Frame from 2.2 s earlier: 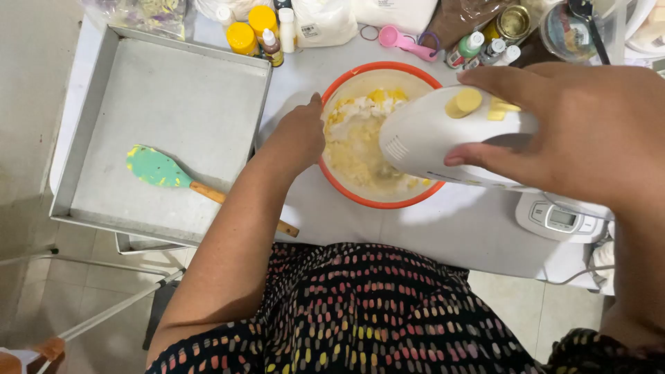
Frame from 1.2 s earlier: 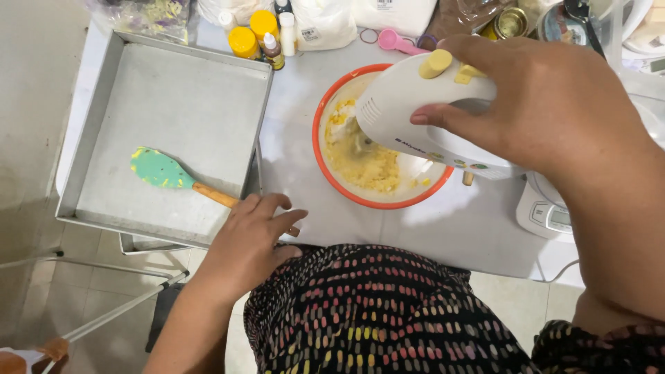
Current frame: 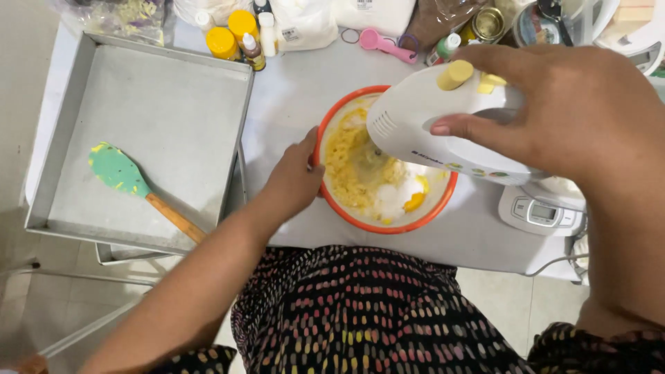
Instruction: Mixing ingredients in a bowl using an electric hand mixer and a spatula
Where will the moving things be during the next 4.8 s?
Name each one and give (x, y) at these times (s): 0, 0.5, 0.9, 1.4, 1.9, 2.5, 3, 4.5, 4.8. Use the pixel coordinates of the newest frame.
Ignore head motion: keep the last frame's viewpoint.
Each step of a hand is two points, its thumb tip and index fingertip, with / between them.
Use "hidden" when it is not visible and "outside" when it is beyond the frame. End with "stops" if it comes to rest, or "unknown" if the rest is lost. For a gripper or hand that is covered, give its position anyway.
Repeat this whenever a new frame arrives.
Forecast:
white electric hand mixer: (455, 123) (437, 123) (424, 121) (444, 115) (454, 136) (464, 99) (427, 114) (474, 105) (460, 120)
orange-rimmed mixing bowl: (386, 159) (375, 136) (375, 134) (377, 130) stops
left hand: (319, 163)/(326, 128) (329, 81)/(332, 67) (317, 88)/(321, 95) (329, 76)/(331, 84) stops
right hand: (440, 130)/(465, 54) (427, 130)/(452, 61) (416, 130)/(435, 62) (433, 126)/(462, 54) (445, 147)/(464, 70) (446, 106)/(481, 36) (415, 124)/(442, 60) (458, 110)/(496, 37) (446, 127)/(479, 51)

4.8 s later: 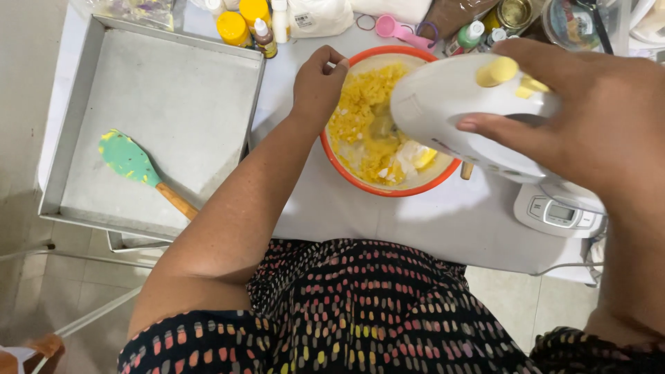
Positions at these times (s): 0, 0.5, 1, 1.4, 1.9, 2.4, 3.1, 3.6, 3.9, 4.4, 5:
white electric hand mixer: (480, 114) (442, 111) (475, 116) (449, 117) (449, 91) (477, 103) (455, 110) (498, 100) (503, 100) (449, 97) (520, 108)
orange-rimmed mixing bowl: (393, 122) (391, 122) (393, 121) (393, 120) (395, 120) (393, 118) (398, 112) stops
left hand: (345, 62)/(342, 72) (342, 63)/(341, 73) (343, 63)/(342, 74) (343, 63)/(342, 73) (343, 62)/(342, 72) (318, 126)/(307, 113) (337, 84)/(339, 65) (334, 69)/(346, 57) stops
right hand: (464, 122)/(505, 39) (431, 122)/(458, 50) (460, 123)/(500, 51) (439, 132)/(460, 55) (441, 101)/(474, 21) (461, 106)/(502, 32) (442, 121)/(472, 52) (480, 104)/(520, 27) (481, 104)/(531, 26) (437, 112)/(467, 33) (498, 110)/(540, 42)

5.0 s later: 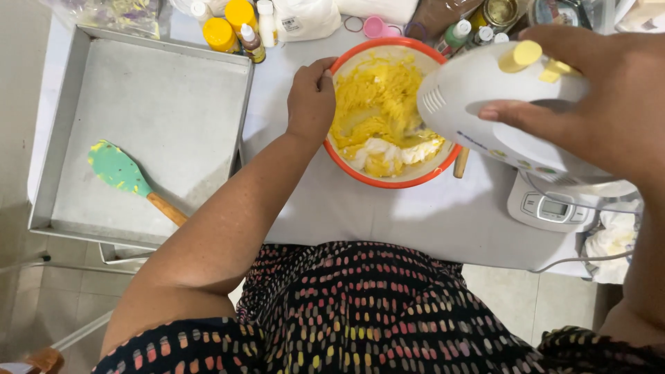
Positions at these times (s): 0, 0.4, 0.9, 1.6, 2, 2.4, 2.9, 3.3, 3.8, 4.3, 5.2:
white electric hand mixer: (507, 107) (456, 81) (493, 113) (428, 88) (442, 113) (454, 78) (495, 105) (443, 79) (441, 115) (455, 80) (477, 88)
left hand: (324, 73)/(335, 60) (323, 74)/(334, 60) (323, 73)/(333, 61) (323, 74)/(334, 61) (324, 76)/(333, 60) (322, 73)/(334, 61) (322, 73)/(333, 58) (323, 75)/(333, 61) (327, 72)/(341, 64) (284, 77)/(316, 89) (317, 127)/(316, 123)
right hand: (485, 110)/(524, 41) (443, 102)/(472, 16) (467, 125)/(501, 37) (417, 100)/(438, 22) (432, 122)/(451, 52) (438, 89)/(462, 7) (468, 120)/(505, 31) (432, 95)/(452, 13) (432, 124)/(444, 53) (438, 88)/(468, 2) (455, 100)/(479, 17)

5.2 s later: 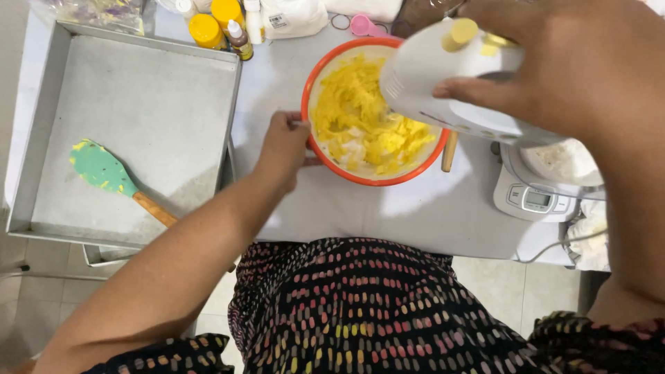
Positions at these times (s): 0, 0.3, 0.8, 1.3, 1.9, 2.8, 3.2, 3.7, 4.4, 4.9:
white electric hand mixer: (463, 81) (466, 118) (452, 92) (461, 114) (462, 120) (454, 101) (452, 100) (438, 106) (441, 69) (475, 105)
orange-rimmed mixing bowl: (375, 111) (387, 110) (389, 113) (389, 113) (389, 113) (372, 104) stops
green spatula with wooden handle: (146, 203) (146, 203) (146, 203) (153, 210) (141, 176) (139, 185) stops
left hand: (308, 125)/(306, 120) (321, 82)/(324, 80) (317, 111)/(307, 90) (188, 218)/(159, 212) (185, 162)/(166, 143) (304, 113)/(306, 95) (297, 98)/(302, 80) (298, 98)/(303, 80) (299, 101)/(305, 79) (300, 103)/(306, 82)
right hand: (443, 93)/(464, 12) (450, 128)/(472, 51) (435, 97)/(467, 26) (449, 116)/(474, 49) (451, 126)/(470, 60) (444, 109)/(471, 32) (439, 107)/(467, 35) (431, 114)/(450, 44) (427, 72)/(468, 24) (455, 101)/(501, 26)

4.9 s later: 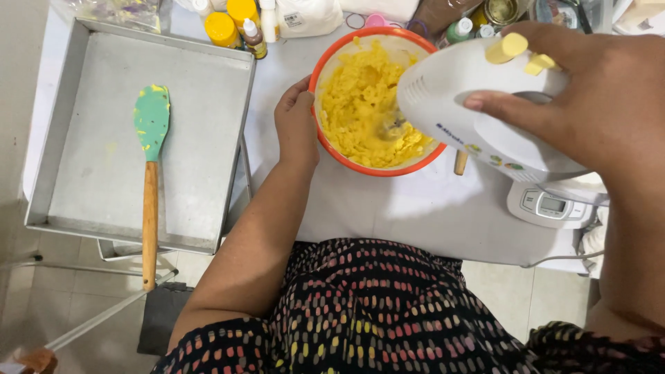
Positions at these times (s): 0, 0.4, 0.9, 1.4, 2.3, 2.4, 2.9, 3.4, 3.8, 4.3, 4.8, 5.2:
white electric hand mixer: (490, 106) (440, 86) (465, 91) (494, 112) (443, 92) (438, 99) (448, 108) (495, 86) (469, 138) (454, 138) (485, 113) (466, 147)
orange-rimmed mixing bowl: (379, 101) (381, 101) (382, 102) (381, 102) (380, 101) (379, 100) (383, 94) (386, 86) (388, 87) (380, 86) stops
left hand: (311, 100)/(317, 79) (311, 100)/(317, 81) (311, 100)/(318, 82) (301, 86)/(321, 80) (328, 150)/(316, 134) (339, 162)/(322, 140) (319, 92)/(316, 87) (321, 73)/(317, 67) (320, 72)/(318, 56) (304, 73)/(304, 57) (313, 76)/(309, 59) (305, 77)/(304, 60)
right hand: (470, 102)/(520, 25) (428, 86)/(445, 14) (452, 87)/(496, 24) (477, 104)/(527, 43) (432, 92)/(470, 26) (431, 104)/(466, 37) (444, 124)/(475, 42) (478, 90)/(527, 22) (469, 161)/(509, 85) (456, 173)/(495, 103) (478, 143)/(544, 84) (472, 186)/(514, 124)

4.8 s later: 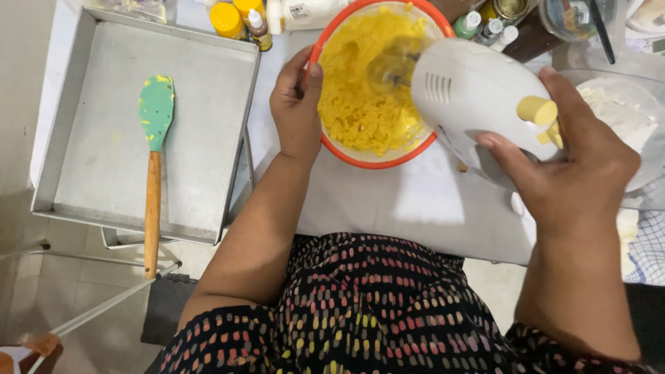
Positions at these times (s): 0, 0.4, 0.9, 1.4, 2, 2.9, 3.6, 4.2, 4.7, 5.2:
white electric hand mixer: (488, 107) (468, 142) (453, 117) (501, 151) (462, 136) (484, 130) (504, 85) (466, 89) (496, 128) (484, 94)
left hand: (316, 68)/(312, 51) (307, 69)/(308, 52) (319, 72)/(317, 53) (313, 69)/(311, 54) (327, 61)/(325, 42) (335, 54)/(334, 32) (344, 37)/(348, 21) (326, 51)/(330, 32) (326, 56)/(327, 39) (326, 60)/(328, 42)
right hand: (481, 137)/(549, 77) (473, 181)/(518, 119) (452, 164)/(510, 100) (503, 179)/(556, 123) (466, 185)/(509, 110) (478, 163)/(512, 84) (492, 123)/(537, 28) (463, 134)/(521, 55) (492, 164)/(538, 89) (483, 134)/(539, 54)

